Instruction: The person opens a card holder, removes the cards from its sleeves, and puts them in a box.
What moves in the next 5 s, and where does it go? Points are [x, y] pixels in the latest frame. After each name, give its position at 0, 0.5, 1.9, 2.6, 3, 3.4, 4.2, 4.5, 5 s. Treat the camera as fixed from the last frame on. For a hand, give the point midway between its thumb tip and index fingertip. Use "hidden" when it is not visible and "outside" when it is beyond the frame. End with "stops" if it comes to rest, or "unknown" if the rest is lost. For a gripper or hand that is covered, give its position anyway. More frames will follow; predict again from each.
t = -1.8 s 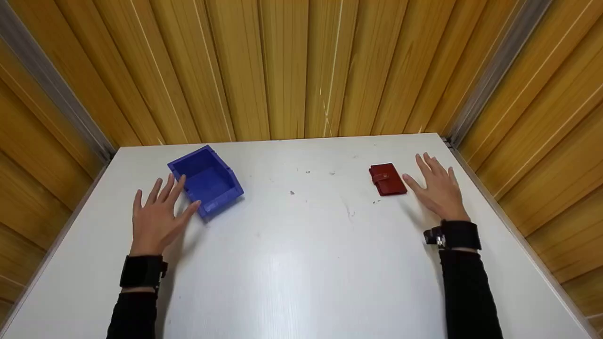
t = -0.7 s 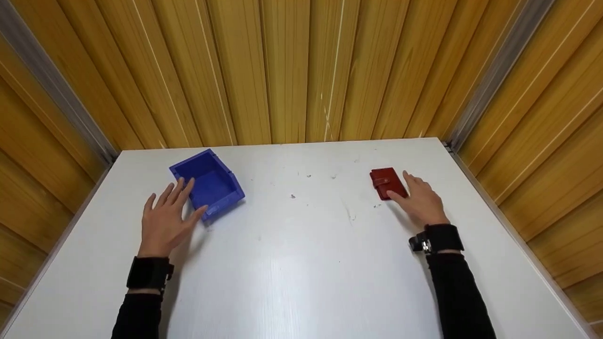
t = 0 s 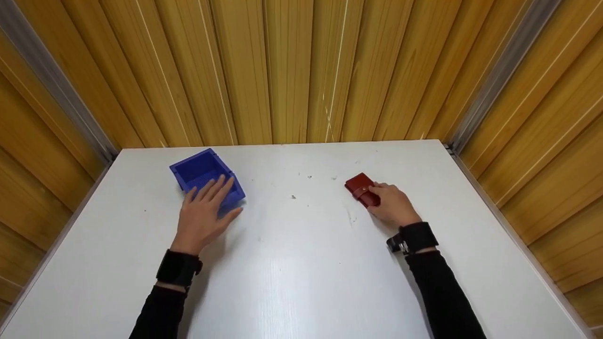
red leather card holder: [364, 190] [308, 219] [306, 234] [307, 233] [309, 231] [310, 230] [311, 230] [304, 228] [304, 227]
left hand: [242, 198] [293, 208] [304, 241] [305, 239] [310, 232] [309, 231] [309, 232] [304, 230] [304, 230]
right hand: [375, 199] [324, 225] [310, 229] [316, 233] [320, 231] [322, 231] [329, 229] [341, 226] [341, 228]

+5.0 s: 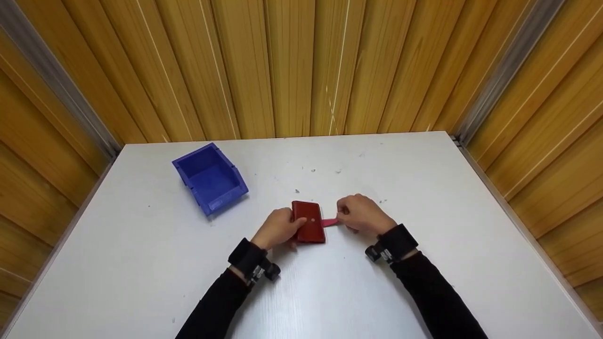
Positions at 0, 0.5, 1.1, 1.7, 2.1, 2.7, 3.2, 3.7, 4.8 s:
red leather card holder: [308, 222] [306, 224] [307, 222] [304, 224] [295, 221] [296, 220] [309, 217] [312, 217] [318, 219]
white card with red circles: hidden hidden hidden [307, 219] [307, 219] [307, 219] [322, 214] [324, 214] [311, 213]
left hand: [308, 225] [303, 225] [321, 223] [295, 204] [279, 209] [281, 213] [294, 208] [314, 216] [314, 218]
right hand: [346, 222] [348, 225] [348, 226] [348, 225] [353, 221] [346, 210] [328, 214] [329, 214] [333, 216]

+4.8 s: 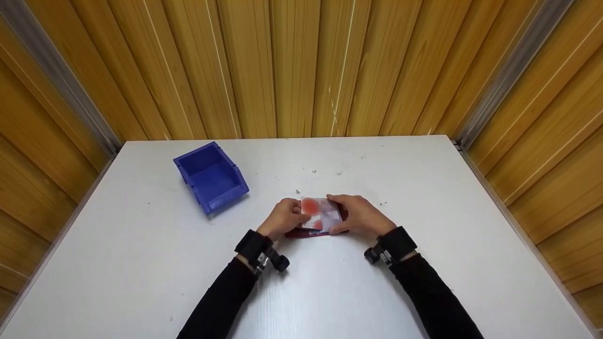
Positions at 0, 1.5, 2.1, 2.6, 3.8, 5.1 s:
white card with red circles: [312, 214] [221, 165] [211, 178] [218, 189] [222, 194] [216, 198]
left hand: [315, 218] [225, 173] [215, 188] [222, 192] [223, 196] [304, 217]

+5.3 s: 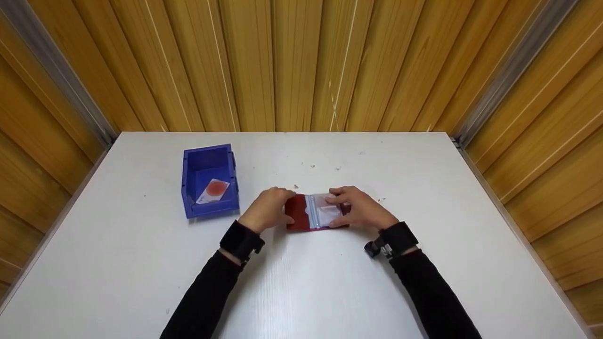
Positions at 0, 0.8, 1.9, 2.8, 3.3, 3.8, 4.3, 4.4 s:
left hand: [301, 213] [303, 203] [301, 221] [325, 206] [329, 213] [331, 214] [320, 213] [318, 213]

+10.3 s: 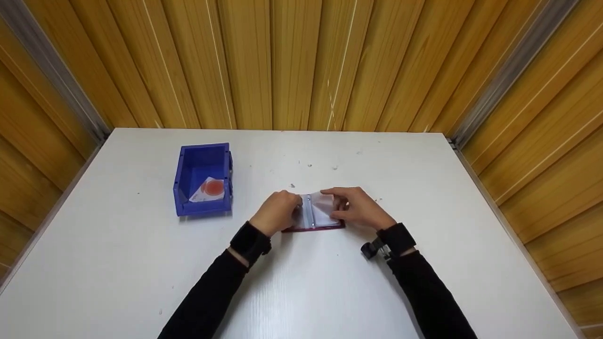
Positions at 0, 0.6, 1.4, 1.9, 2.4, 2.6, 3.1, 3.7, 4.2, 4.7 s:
left hand: [301, 216] [300, 216] [302, 209] [312, 203] [305, 220] [307, 221] [322, 218] [324, 211] stops
right hand: [331, 208] [333, 204] [330, 194] [324, 208] [333, 209] stops

